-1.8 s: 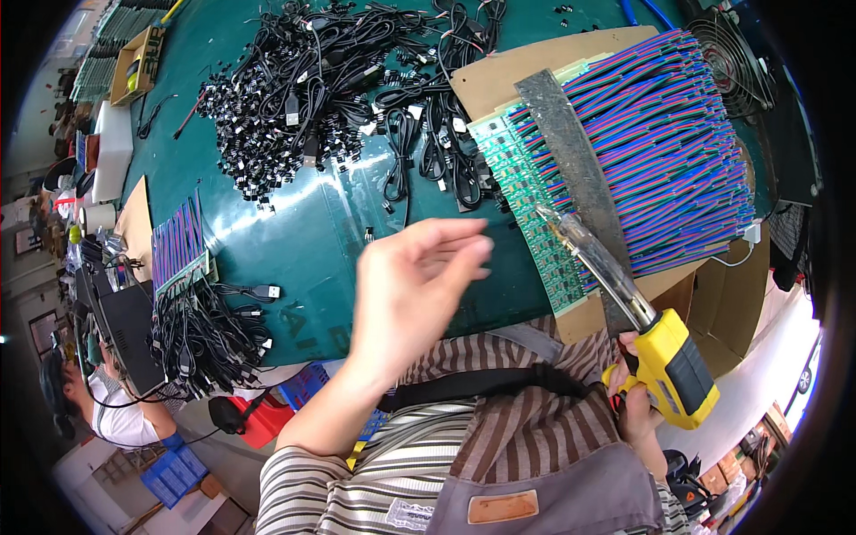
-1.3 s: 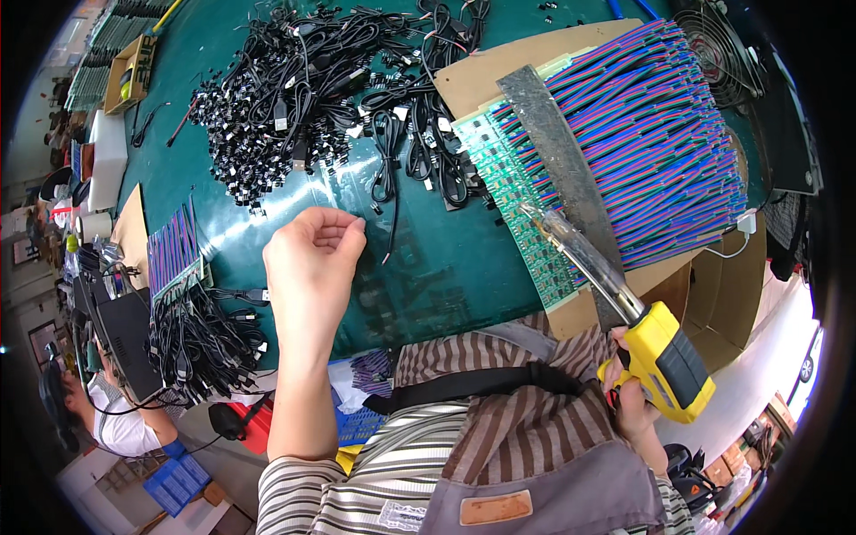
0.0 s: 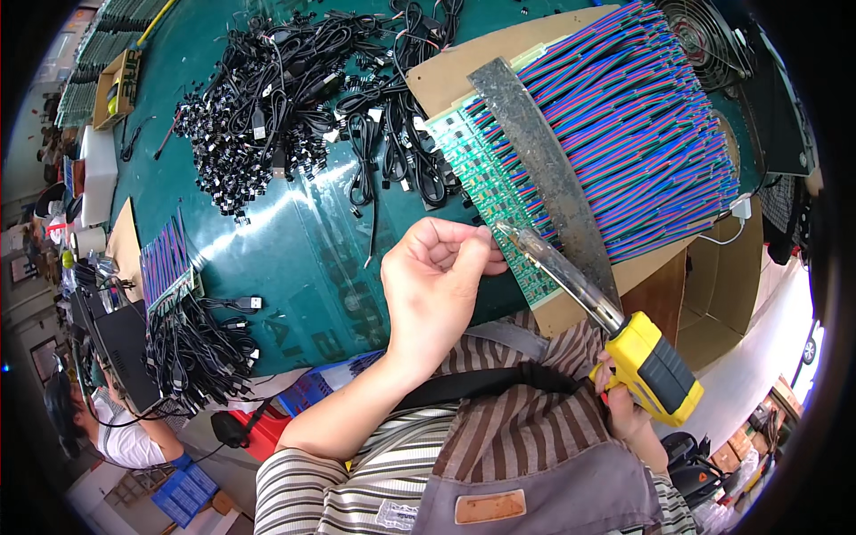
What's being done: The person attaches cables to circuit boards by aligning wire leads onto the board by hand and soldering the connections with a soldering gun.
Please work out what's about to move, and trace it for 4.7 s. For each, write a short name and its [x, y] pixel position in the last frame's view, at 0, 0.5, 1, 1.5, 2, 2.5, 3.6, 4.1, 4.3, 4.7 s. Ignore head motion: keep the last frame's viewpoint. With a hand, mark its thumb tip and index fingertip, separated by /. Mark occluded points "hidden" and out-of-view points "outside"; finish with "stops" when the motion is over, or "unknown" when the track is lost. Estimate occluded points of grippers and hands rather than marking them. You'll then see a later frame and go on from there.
yellow soldering gun: [634, 345] [632, 350] [635, 345] [642, 338] [641, 334] [656, 329] [637, 341] [636, 347] [632, 350] [631, 353]
small black component: [356, 213] [356, 213] [356, 213] [356, 213] [362, 209] [352, 210] [485, 251] [493, 241] stops
left hand: [479, 226]/[481, 235] [481, 225]/[483, 234] [481, 226]/[483, 233] [480, 227]/[485, 233] [370, 220]/[357, 215] [351, 220]/[345, 214] [483, 259]/[482, 243] [489, 243]/[487, 243] stops
right hand: [599, 390]/[600, 371] [596, 395]/[601, 376] [601, 389]/[601, 371] [607, 376]/[604, 358] [605, 379]/[602, 360] [620, 384]/[618, 340] [600, 393]/[605, 349] [602, 386]/[600, 367] [600, 391]/[599, 370] [597, 399]/[601, 373]

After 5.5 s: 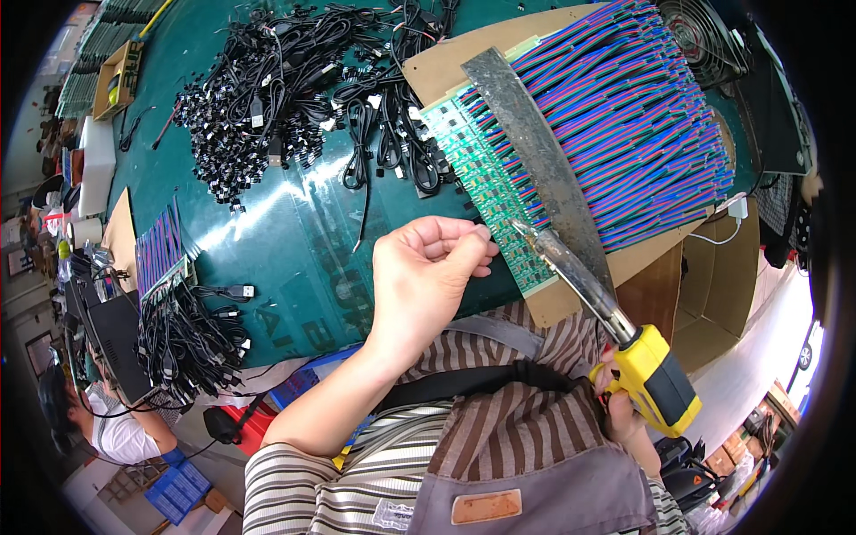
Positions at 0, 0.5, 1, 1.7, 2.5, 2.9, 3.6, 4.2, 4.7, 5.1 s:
small black component: hidden hidden [398, 196] [495, 244] [494, 243] [494, 240] [489, 247] stops
left hand: [482, 227]/[480, 233] [409, 203]/[396, 194] [393, 204]/[386, 199] [489, 246]/[487, 243] [487, 239]/[483, 244] [486, 236]/[482, 243] [479, 232]/[479, 234] stops
right hand: [602, 393]/[602, 378] [628, 384]/[620, 337] [605, 379]/[604, 364] [597, 390]/[598, 369] [591, 398]/[595, 375] [594, 400]/[596, 379] [590, 390]/[592, 365] [589, 392]/[593, 370] [592, 389]/[593, 374] [612, 387]/[612, 357]

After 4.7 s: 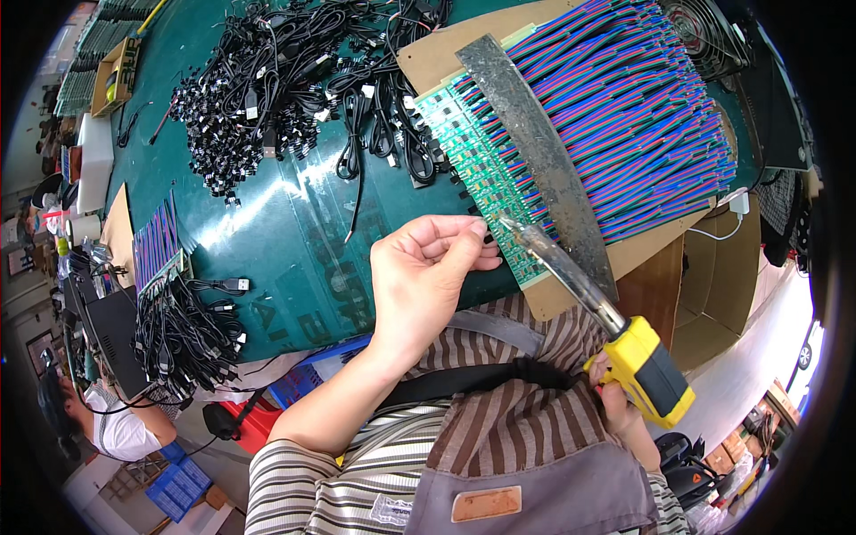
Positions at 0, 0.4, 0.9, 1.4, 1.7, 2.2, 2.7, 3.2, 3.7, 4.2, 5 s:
yellow soldering gun: [631, 348] [651, 351] [676, 340] [693, 335] [729, 349] [748, 255] [755, 323] [715, 358] [653, 329] [656, 349] [627, 374]
small black component: hidden hidden hidden hidden hidden [236, 140] [339, 169] [498, 291] [567, 361] [506, 263] [500, 247]
left hand: [478, 222]/[480, 224] [476, 224]/[479, 224] [479, 221]/[484, 223] [478, 225]/[479, 223] [265, 149]/[260, 148] [236, 144]/[228, 140] [332, 181]/[328, 154] [497, 303]/[488, 288] [554, 374]/[554, 359] [499, 279]/[498, 268] [496, 247]/[492, 251]
right hand: [593, 385]/[594, 369] [613, 382]/[613, 352] [640, 386]/[633, 337] [661, 375]/[655, 328] [694, 379]/[698, 331] [723, 288]/[725, 275] [728, 346]/[730, 305] [664, 387]/[677, 340] [565, 365]/[577, 349] [593, 373]/[595, 354] [590, 395]/[600, 371]

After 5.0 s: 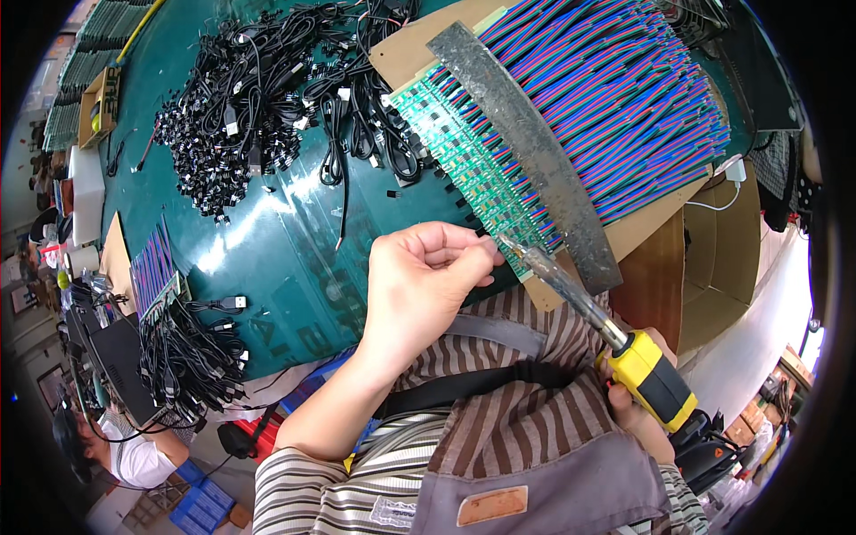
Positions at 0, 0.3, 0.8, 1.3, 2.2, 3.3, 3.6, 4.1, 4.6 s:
yellow soldering gun: [638, 358] [633, 360] [644, 363] [647, 357] [644, 354] [631, 365] [643, 365] [659, 346] [649, 350]
small black component: [392, 194] [392, 194] [392, 194] [397, 196] [501, 265] [497, 250] stops
left hand: [488, 241]/[486, 246] [488, 240]/[485, 245] [487, 241]/[484, 245] [389, 208]/[384, 187] [493, 275]/[494, 260] [489, 252]/[486, 252] [491, 251]/[485, 251] [368, 225]/[357, 220] [283, 195]/[282, 194]
right hand: [601, 384]/[610, 358] [598, 375]/[609, 356] [604, 395]/[611, 361] [608, 390]/[612, 357] [604, 386]/[605, 357] [594, 391]/[609, 365] [603, 394]/[610, 366] [630, 381]/[623, 334] [618, 381]/[609, 357]

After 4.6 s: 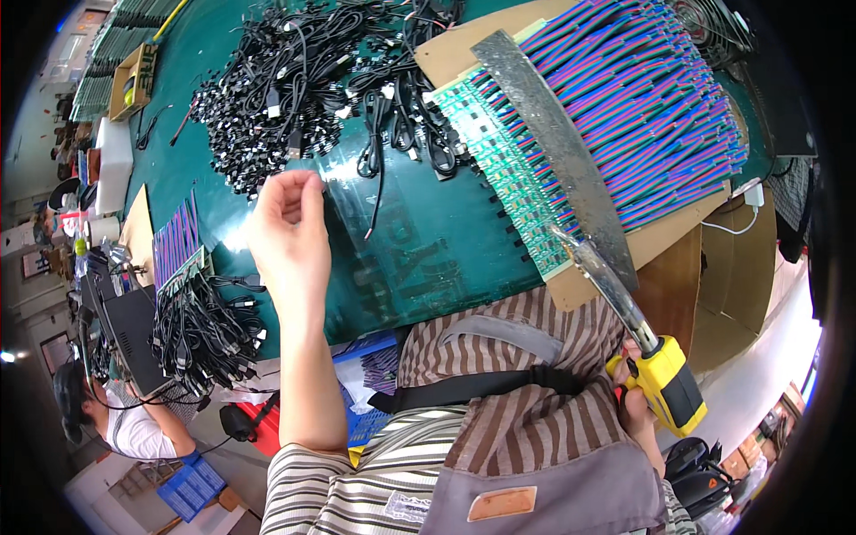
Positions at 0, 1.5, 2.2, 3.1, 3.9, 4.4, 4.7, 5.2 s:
yellow soldering gun: [659, 365] [642, 381] [646, 384] [705, 381] [786, 309] [744, 280] [738, 272] [689, 250]
bundled black USB cable: [372, 140] [372, 140] [372, 140] [372, 140] [372, 140] [372, 149] [374, 158] [419, 114]
small black component: [322, 185] [528, 265] [529, 265] [521, 266] hidden hidden hidden hidden
left hand: [319, 180]/[318, 179] [524, 264]/[518, 268] [526, 263]/[517, 263] [520, 258]/[512, 262] [491, 271]/[493, 263] [360, 228]/[372, 213] [397, 194]/[392, 180] [439, 112]/[452, 93]
right hand: [627, 394]/[620, 370] [606, 402]/[618, 383] [611, 407]/[620, 380] [671, 404]/[670, 352] [759, 345]/[759, 287] [710, 358]/[698, 285] [707, 353]/[688, 286] [657, 345]/[629, 263]

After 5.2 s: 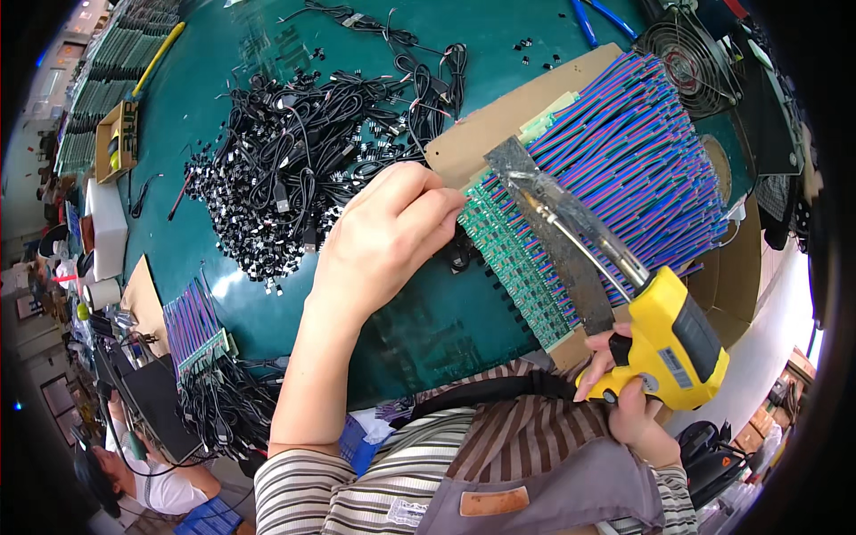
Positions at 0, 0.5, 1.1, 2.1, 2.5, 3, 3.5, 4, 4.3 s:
yellow soldering gun: [661, 308] [634, 312] [617, 317] [623, 314] [646, 321] [629, 317] [622, 318] [658, 319] [659, 315]
bundled black USB cable: [428, 214] [444, 203] [442, 207] [444, 208] [441, 209] [432, 240] hidden hidden hidden
left hand: [445, 206]/[457, 192] [452, 202]/[446, 191] [452, 204]/[447, 196] [453, 203]/[448, 196] [451, 202]/[446, 196] [448, 225]/[459, 201] [457, 223]/[457, 204] [458, 225]/[456, 206] [452, 220]/[457, 207]
right hand: [632, 389]/[611, 316] [613, 385]/[604, 338] [582, 386]/[581, 353] [586, 385]/[586, 350] [630, 382]/[601, 332] [595, 393]/[602, 339] [591, 390]/[596, 349] [639, 388]/[610, 331] [637, 389]/[609, 325]

